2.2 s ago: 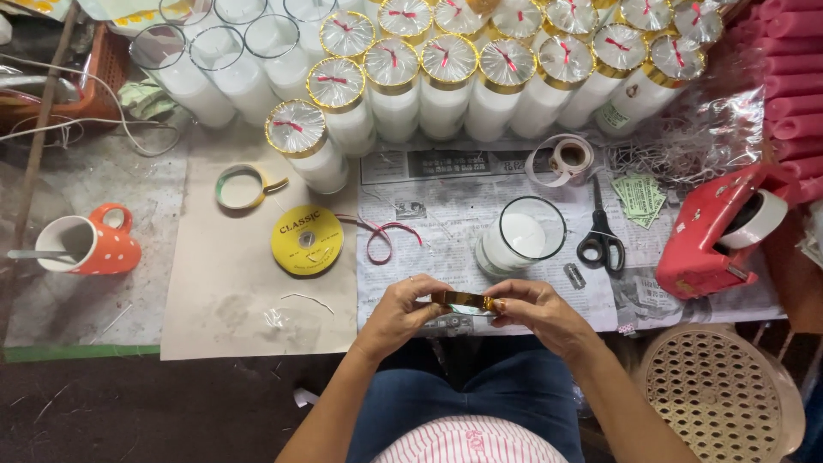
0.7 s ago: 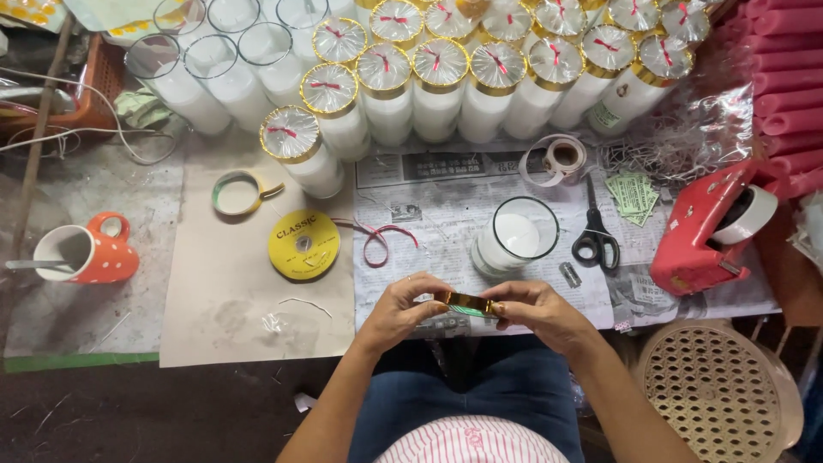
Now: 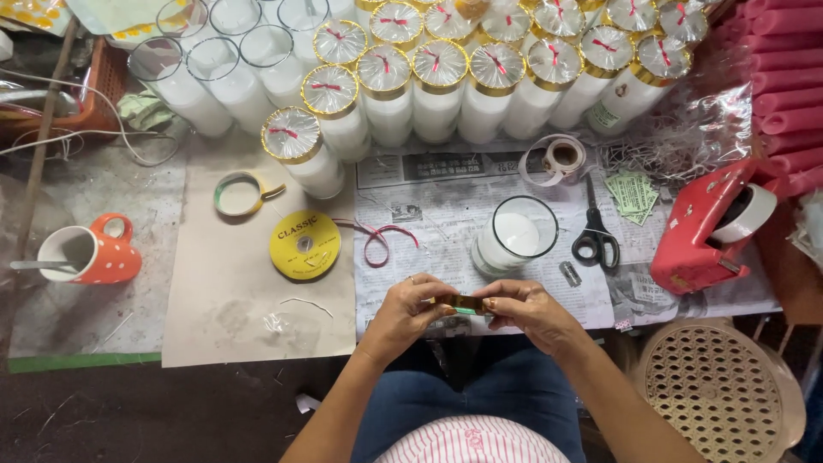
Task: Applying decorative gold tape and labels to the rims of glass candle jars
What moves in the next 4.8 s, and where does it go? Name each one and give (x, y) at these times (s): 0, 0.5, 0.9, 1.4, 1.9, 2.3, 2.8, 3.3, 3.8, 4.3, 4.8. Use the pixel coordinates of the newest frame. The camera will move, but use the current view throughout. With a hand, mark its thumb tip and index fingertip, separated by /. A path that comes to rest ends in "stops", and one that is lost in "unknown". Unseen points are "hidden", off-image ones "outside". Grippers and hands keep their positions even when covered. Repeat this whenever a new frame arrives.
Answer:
gold tape roll: (463, 305) (467, 301) (458, 287) (448, 275) (454, 275) (453, 273) (463, 278) (411, 236) (413, 214) stops
glass jar with white candle: (516, 237) (516, 237) (516, 236) (489, 214) stops
left hand: (453, 306)/(457, 292) (460, 305)/(460, 291) (464, 310)/(459, 293) (459, 299)/(450, 283) (476, 302)/(468, 288) (477, 296)/(466, 281) (485, 304)/(473, 284) (453, 254)/(427, 264) (449, 242)/(423, 249) (453, 240)/(428, 247) (451, 239)/(428, 242)
right hand: (488, 303)/(474, 297) (491, 292)/(480, 285) (509, 283)/(548, 246) (491, 253)/(512, 212) (491, 272)/(489, 268) (498, 273)/(493, 273) (496, 275)/(495, 278) (525, 244)/(526, 244) (529, 241)/(531, 241) (532, 240)/(534, 241) (527, 228)/(532, 231)

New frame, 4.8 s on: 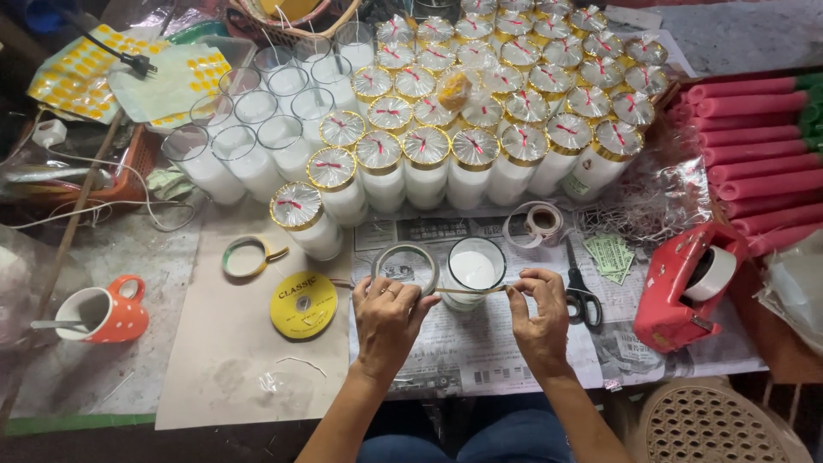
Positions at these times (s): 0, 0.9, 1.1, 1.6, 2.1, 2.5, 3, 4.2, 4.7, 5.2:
gold tape roll: (405, 271) (405, 277) (405, 275) (412, 254) (417, 287) (415, 275) (410, 226) (420, 276) (416, 225) (432, 238)
left hand: (439, 298)/(418, 301) (438, 305)/(418, 310) (438, 301)/(419, 304) (445, 279)/(423, 282) (457, 294)/(434, 307) (453, 298)/(428, 306) (436, 258)/(419, 255) (456, 291)/(437, 301) (433, 254)/(419, 250) (451, 274)/(437, 266)
right hand: (510, 288)/(514, 290) (492, 311)/(511, 277) (452, 311)/(509, 255) (453, 300)/(501, 252) (467, 326)/(503, 245) (447, 291)/(509, 261) (458, 299)/(508, 257) (451, 294)/(513, 264) (461, 303)/(510, 260) (479, 315)/(480, 251)

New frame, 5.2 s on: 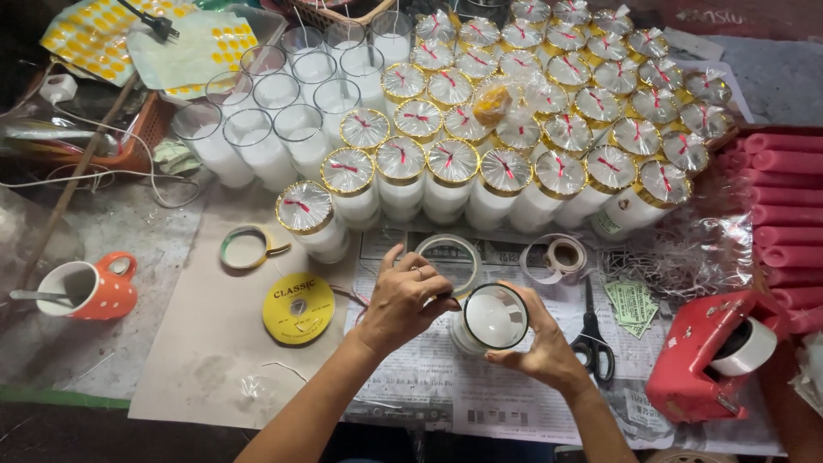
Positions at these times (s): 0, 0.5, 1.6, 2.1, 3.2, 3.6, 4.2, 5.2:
gold tape roll: (446, 265) (431, 298) (455, 256) (434, 286) (444, 245) (462, 257) (442, 281) (431, 240)
left hand: (461, 308)/(447, 297) (463, 330)/(442, 330) (465, 293)/(451, 283) (465, 318)/(448, 316) (452, 283)/(439, 276) (467, 294)/(456, 282) (469, 320)/(448, 314) (443, 276)/(432, 268)
right hand: (485, 357)/(496, 286) (469, 358)/(538, 299) (478, 355)/(516, 291) (501, 364)/(507, 279) (469, 354)/(517, 296) (481, 358)/(505, 290) (473, 354)/(534, 308) (467, 348)/(517, 294)

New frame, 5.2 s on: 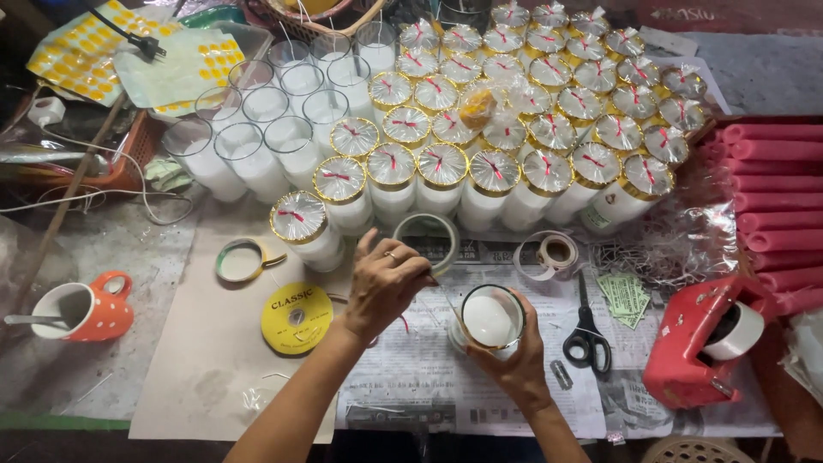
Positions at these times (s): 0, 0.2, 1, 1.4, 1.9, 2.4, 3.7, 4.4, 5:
gold tape roll: (426, 242) (445, 246) (430, 284) (429, 296) (399, 261) (452, 244) (420, 320) (404, 268) (434, 270)
left hand: (439, 277)/(427, 270) (459, 282)/(446, 272) (456, 318)/(441, 311) (463, 324)/(445, 323) (411, 292)/(397, 292) (460, 278)/(447, 267) (459, 343)/(444, 347) (421, 306)/(405, 300) (453, 305)/(438, 299)
right hand: (466, 347)/(513, 291) (469, 354)/(499, 288) (497, 371)/(496, 277) (454, 339)/(525, 300) (462, 338)/(523, 294) (469, 357)/(497, 292) (470, 367)/(498, 282) (456, 343)/(515, 303) (465, 354)/(496, 289)

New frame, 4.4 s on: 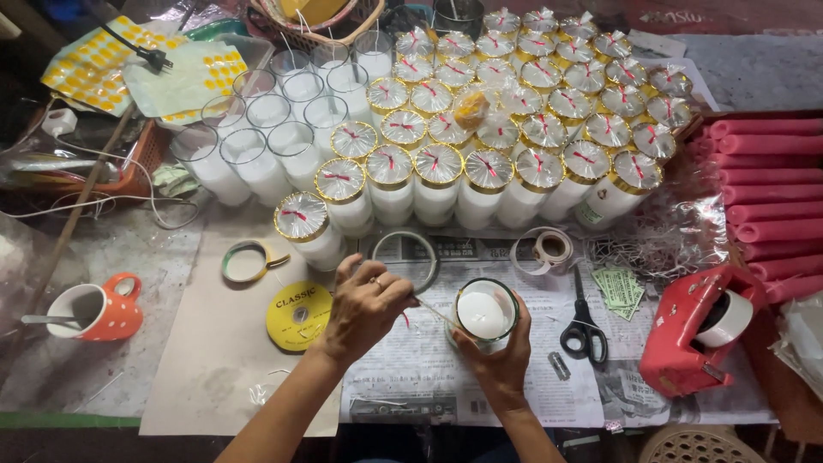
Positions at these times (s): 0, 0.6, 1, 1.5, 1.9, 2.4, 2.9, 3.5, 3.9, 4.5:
gold tape roll: (404, 261) (432, 263) (430, 271) (430, 264) (433, 262) (433, 261) (428, 257) (408, 257) (408, 287) (408, 287)
black-handled scissors: (583, 324) (583, 324) (580, 320) (575, 307) (525, 311) (495, 300) (477, 317) (531, 250) (547, 314) (551, 318)
left hand: (421, 298)/(405, 292) (452, 296)/(437, 291) (448, 298)/(438, 298) (437, 302)/(439, 295) (437, 298)/(439, 294) (438, 299)/(437, 295) (438, 300)/(439, 295) (417, 291)/(417, 285) (462, 350)/(454, 288) (511, 337)/(456, 282)
right hand: (456, 334)/(512, 295) (464, 343)/(493, 281) (582, 354)/(596, 338) (584, 344)/(590, 323) (561, 328)/(558, 304) (517, 302)/(523, 292) (472, 288)/(466, 284) (553, 249)/(548, 242) (552, 336)/(554, 321) (721, 362)/(715, 364)

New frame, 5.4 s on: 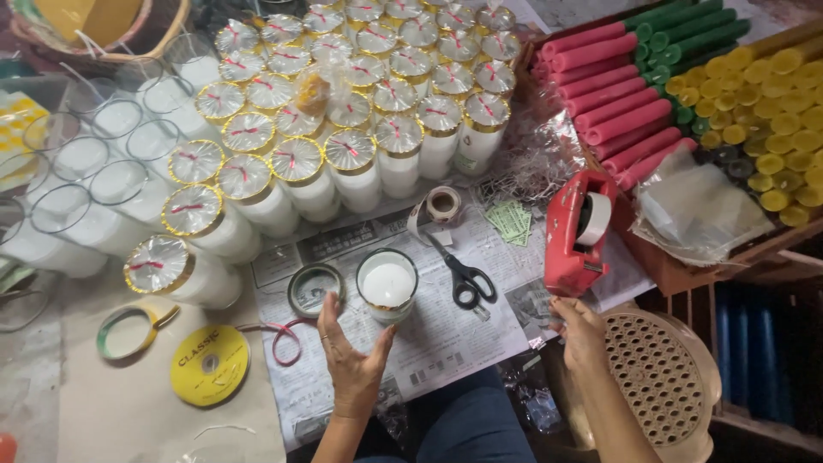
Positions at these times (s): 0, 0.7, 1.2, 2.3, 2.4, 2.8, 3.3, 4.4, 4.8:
left hand: (392, 328)/(330, 295) (407, 342)/(405, 339) (395, 342)/(396, 339) (371, 308)/(367, 303) (370, 305)/(368, 302) (361, 298)/(356, 294) (386, 303)/(386, 311) (400, 313)/(371, 290) (343, 317)/(329, 302)
right hand: (553, 303)/(556, 303) (435, 330)/(430, 351) (449, 337)/(420, 321) (420, 303)/(424, 299) (425, 301)/(433, 286) (433, 288)/(431, 281) (399, 308)/(398, 305) (600, 251)/(599, 253) (598, 298)/(599, 298)

